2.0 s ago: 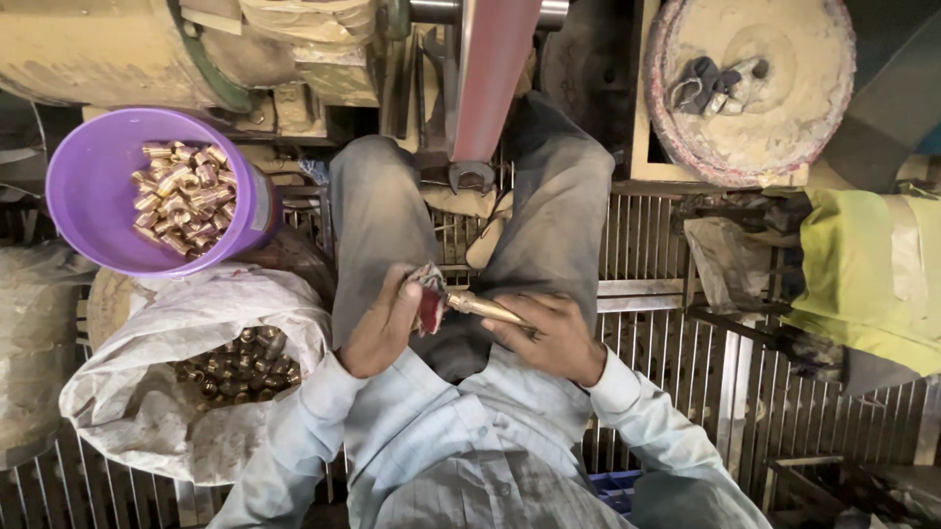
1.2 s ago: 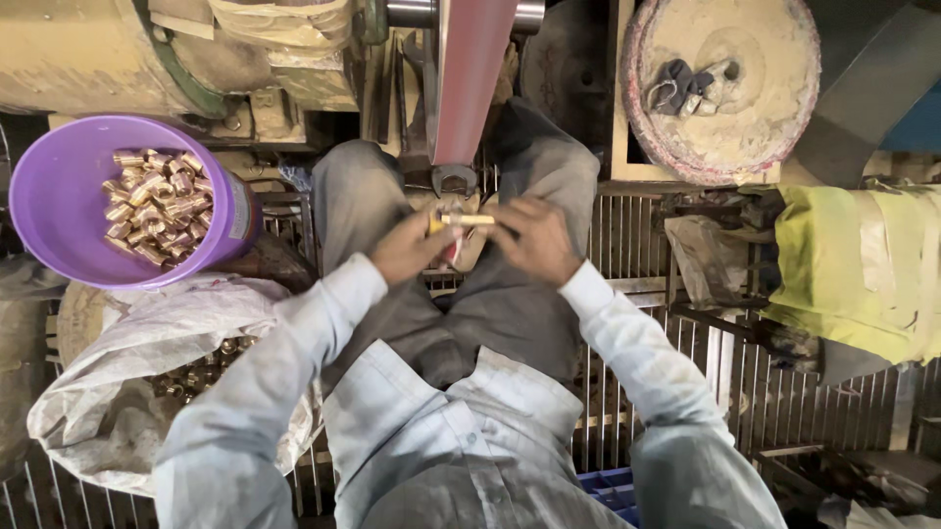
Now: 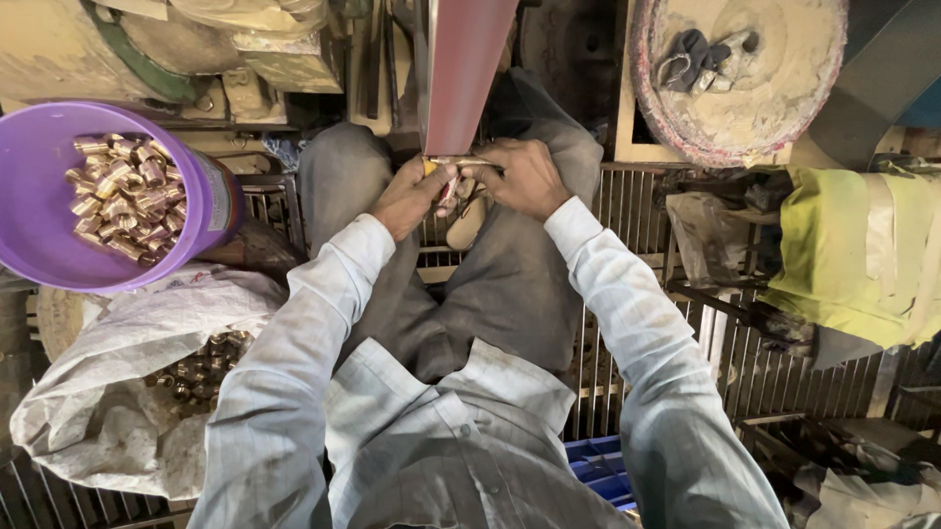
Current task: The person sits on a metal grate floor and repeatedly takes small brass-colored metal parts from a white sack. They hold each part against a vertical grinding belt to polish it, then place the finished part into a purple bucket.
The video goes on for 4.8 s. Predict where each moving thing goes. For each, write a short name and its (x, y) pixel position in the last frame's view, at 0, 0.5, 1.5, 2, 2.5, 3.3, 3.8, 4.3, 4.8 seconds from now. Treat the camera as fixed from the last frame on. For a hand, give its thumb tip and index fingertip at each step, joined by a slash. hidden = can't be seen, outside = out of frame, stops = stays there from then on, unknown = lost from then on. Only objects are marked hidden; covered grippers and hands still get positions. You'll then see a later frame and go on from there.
tapered holding rod: (470, 160) (470, 162) (468, 168) (485, 179) (473, 165) (467, 163) (474, 168) stops
left hand: (453, 167)/(464, 175) (455, 168)/(468, 173) (460, 179)/(465, 178) (461, 184)/(468, 186) (457, 171)/(467, 182) (456, 170)/(460, 181) (461, 177)/(471, 175) stops
right hand: (467, 169)/(468, 155) (471, 168)/(471, 158) (471, 168)/(475, 176) (481, 189)/(481, 167) (473, 171)/(474, 158) (473, 164)/(477, 170) (476, 176)/(477, 157) (475, 174)/(473, 165) (473, 171)/(473, 165)

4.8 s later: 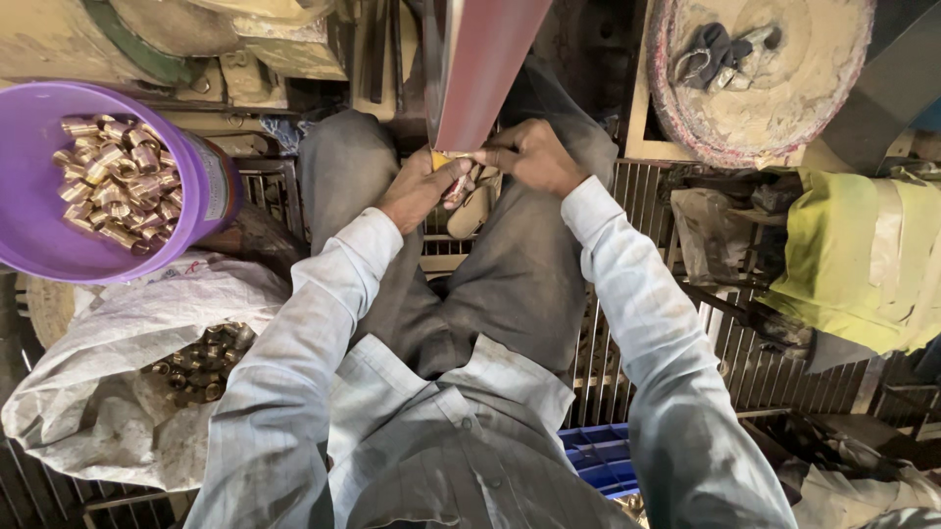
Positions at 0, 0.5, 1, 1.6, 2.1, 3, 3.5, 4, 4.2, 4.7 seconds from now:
small brass fitting: (456, 154) (454, 150) (453, 156) (450, 145) (450, 145) (451, 168) (453, 145) (448, 143) (447, 143) (444, 170)
tapered holding rod: (476, 156) (492, 152) (479, 157) (475, 146) (469, 147) (483, 170) (477, 147) (475, 143) (469, 144) (474, 177)
left hand: (469, 161)/(476, 168) (467, 161)/(472, 160) (469, 169)/(471, 156) (465, 155)/(471, 158) (465, 153)/(471, 154) (467, 184)/(470, 163) (466, 157)/(476, 153) (463, 152)/(472, 154) (464, 151)/(472, 154) (459, 182)/(464, 164)
right hand: (480, 155)/(480, 149) (486, 140)/(493, 160) (489, 165)/(487, 143) (485, 154)/(479, 132) (477, 147)/(478, 140) (490, 181)/(485, 159) (488, 156)/(484, 135) (478, 149)/(478, 134) (474, 148)/(475, 139) (477, 170)/(478, 191)

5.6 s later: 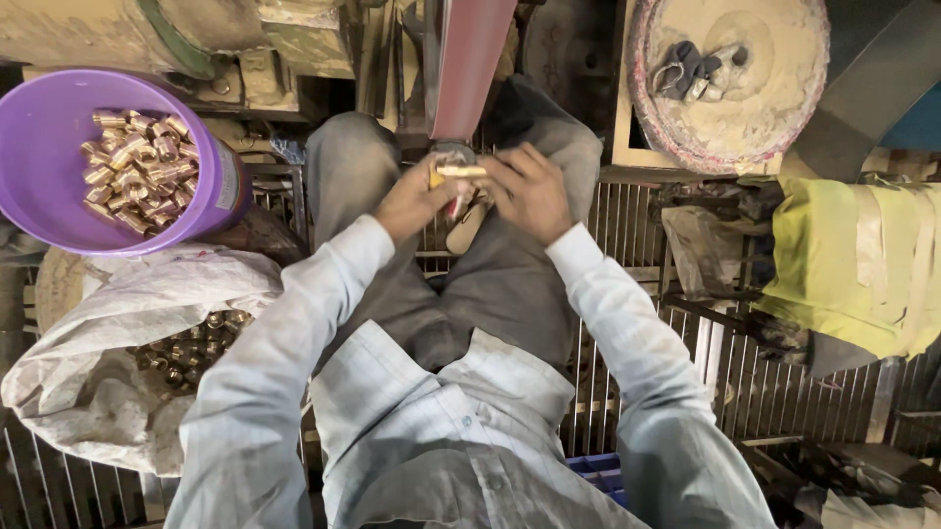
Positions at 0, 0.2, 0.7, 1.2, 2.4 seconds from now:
small brass fitting: (448, 170) (445, 149) (446, 145) (437, 181) hidden
tapered holding rod: (475, 172) (471, 150) (473, 146) (460, 185) (420, 303)
red and white rag pad with yellow piece: (450, 190) (447, 174) (447, 172) (435, 197) (281, 256)
left hand: (465, 182)/(470, 164) (461, 158)/(474, 153) (458, 149)/(469, 156) (456, 191)/(457, 180) (257, 240)/(288, 247)
right hand: (483, 181)/(481, 159) (475, 158)/(476, 141) (470, 152)/(472, 135) (468, 186)/(479, 201) (419, 320)/(428, 310)

